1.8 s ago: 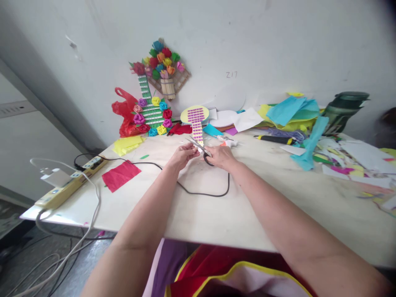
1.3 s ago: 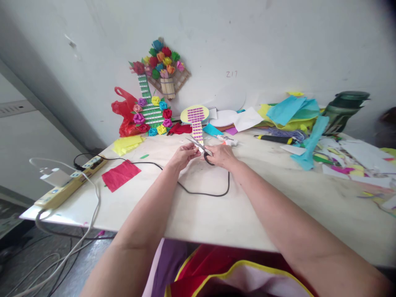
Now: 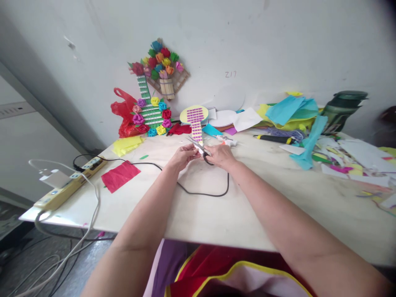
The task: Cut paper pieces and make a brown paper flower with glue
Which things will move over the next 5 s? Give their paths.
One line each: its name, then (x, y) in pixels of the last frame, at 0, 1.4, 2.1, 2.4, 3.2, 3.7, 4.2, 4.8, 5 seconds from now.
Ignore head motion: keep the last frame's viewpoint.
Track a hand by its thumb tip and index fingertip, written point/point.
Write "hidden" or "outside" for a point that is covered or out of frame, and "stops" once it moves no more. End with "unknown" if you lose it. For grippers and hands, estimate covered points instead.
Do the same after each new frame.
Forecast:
small white paper piece: (197, 149) (189, 143) stops
left hand: (199, 152)/(200, 148) (192, 146)/(189, 144) (190, 147)/(187, 144) stops
right hand: (204, 156)/(203, 148) (201, 159)/(201, 157) (202, 160)/(203, 151) (201, 160)/(203, 152) (200, 161)/(202, 155) stops

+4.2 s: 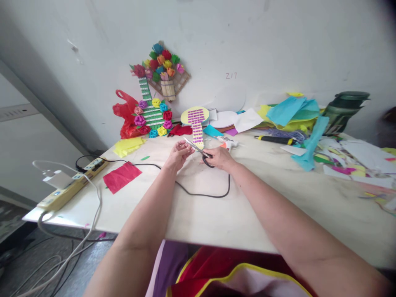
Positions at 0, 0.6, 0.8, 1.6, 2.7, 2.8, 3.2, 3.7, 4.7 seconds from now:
small white paper piece: (189, 144) (191, 145) (191, 145) (193, 146) (197, 149) (197, 150) stops
left hand: (191, 148)/(185, 142) (194, 149)/(187, 144) (193, 149)/(187, 144) (195, 151)/(189, 145) (196, 152)/(191, 146) (196, 152)/(191, 146) (195, 152)/(190, 145) (197, 152)/(192, 146) (199, 152)/(197, 146)
right hand: (201, 160)/(203, 157) (201, 160)/(204, 157) (200, 160)/(204, 157) (200, 160)/(204, 158) (201, 159)/(204, 158) (201, 158)/(203, 158) (201, 158)/(203, 159) (202, 158)/(203, 158) (199, 154)/(200, 147)

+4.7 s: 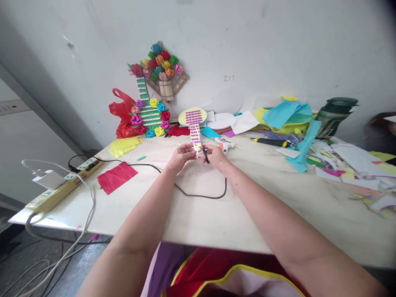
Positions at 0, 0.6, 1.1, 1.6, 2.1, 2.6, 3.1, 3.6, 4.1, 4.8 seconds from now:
small white paper piece: (197, 153) (196, 152) (195, 154) (196, 155) (191, 145) stops
left hand: (196, 153)/(194, 147) (193, 148)/(193, 149) (193, 147)/(190, 152) (195, 152)/(194, 152) (192, 150)/(191, 149) (188, 148)/(187, 147) (187, 148)/(185, 149) (188, 148)/(185, 148) (190, 148)/(187, 147) (190, 148)/(189, 148)

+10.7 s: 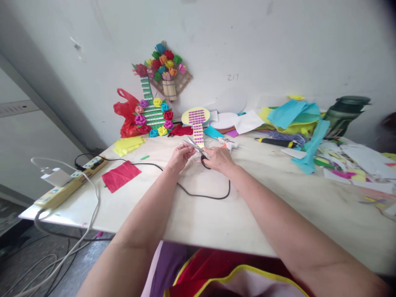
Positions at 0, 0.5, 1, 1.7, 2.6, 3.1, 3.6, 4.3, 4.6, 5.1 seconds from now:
black-handled scissors: (202, 153) (202, 153) (201, 153) (202, 153) (204, 150) (206, 151) (205, 159) (206, 165) stops
small white paper piece: (193, 147) (194, 148) (194, 147) (194, 147) (193, 150) (191, 149) (190, 149) (200, 151) stops
left hand: (192, 148)/(189, 147) (194, 149)/(190, 148) (193, 148)/(190, 147) (193, 148)/(191, 147) (192, 149)/(191, 148) (190, 148)/(189, 144) (190, 148)/(189, 143) (200, 148)/(199, 142) (197, 146)/(198, 151) (196, 145)/(198, 149)
right hand: (200, 159)/(202, 150) (199, 160)/(202, 149) (200, 159)/(203, 150) (199, 158)/(204, 152) (201, 155)/(204, 153) (203, 155)/(206, 153) (205, 165)/(208, 163) (200, 152)/(201, 157) (199, 159)/(201, 163) (198, 159)/(200, 162)

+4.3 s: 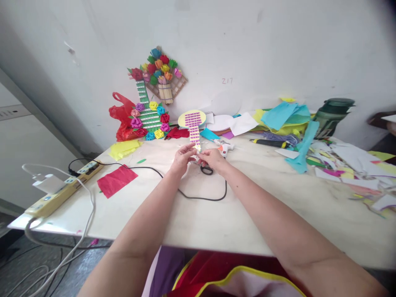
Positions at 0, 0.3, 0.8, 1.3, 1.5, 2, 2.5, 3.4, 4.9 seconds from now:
left hand: (196, 151)/(196, 145) (194, 149)/(194, 153) (192, 147)/(195, 152) (194, 149)/(193, 152) (198, 152)/(195, 154) (196, 150)/(196, 152) (193, 148)/(191, 147) (185, 152)/(187, 149) (182, 150)/(186, 148)
right hand: (197, 155)/(198, 160) (196, 161)/(197, 165) (194, 161)/(197, 165) (200, 152)/(200, 156) (200, 148)/(201, 150) (202, 150)/(203, 152) (201, 143)/(202, 147) (196, 155)/(193, 152) (195, 155)/(194, 153)

